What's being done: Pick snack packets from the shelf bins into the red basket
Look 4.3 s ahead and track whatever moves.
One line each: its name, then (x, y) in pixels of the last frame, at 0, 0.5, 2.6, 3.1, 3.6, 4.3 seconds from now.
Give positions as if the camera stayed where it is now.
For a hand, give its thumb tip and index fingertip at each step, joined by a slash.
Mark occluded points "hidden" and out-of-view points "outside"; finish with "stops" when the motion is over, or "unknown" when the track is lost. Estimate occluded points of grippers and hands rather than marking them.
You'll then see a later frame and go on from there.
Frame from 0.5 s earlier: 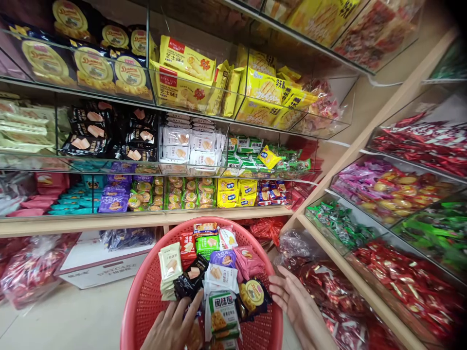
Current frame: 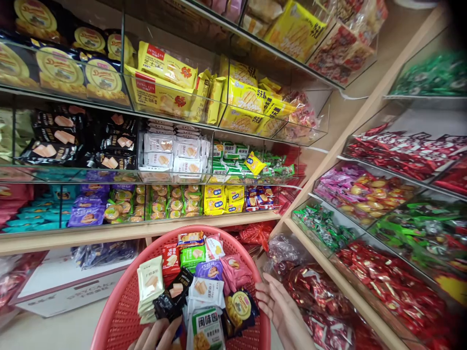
blue and red cracker packet: hidden hidden (265, 196) (258, 212) (243, 250) (160, 308)
right hand: (271, 283)/(265, 274) (271, 290)/(263, 280) (263, 190)/(269, 189) unknown

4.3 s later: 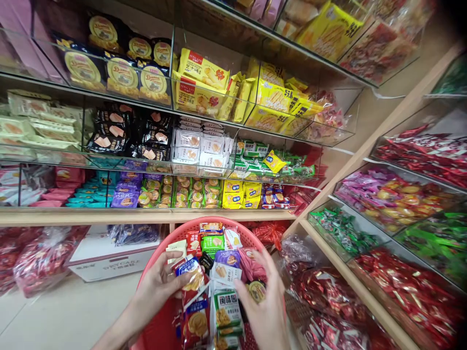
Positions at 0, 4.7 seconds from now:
red plastic basket: (210, 297) (209, 275)
blue and red cracker packet: (191, 277) (197, 301)
left hand: (194, 272)/(184, 259) (152, 266)/(147, 269)
right hand: (239, 279)/(262, 250) (277, 274)/(281, 269)

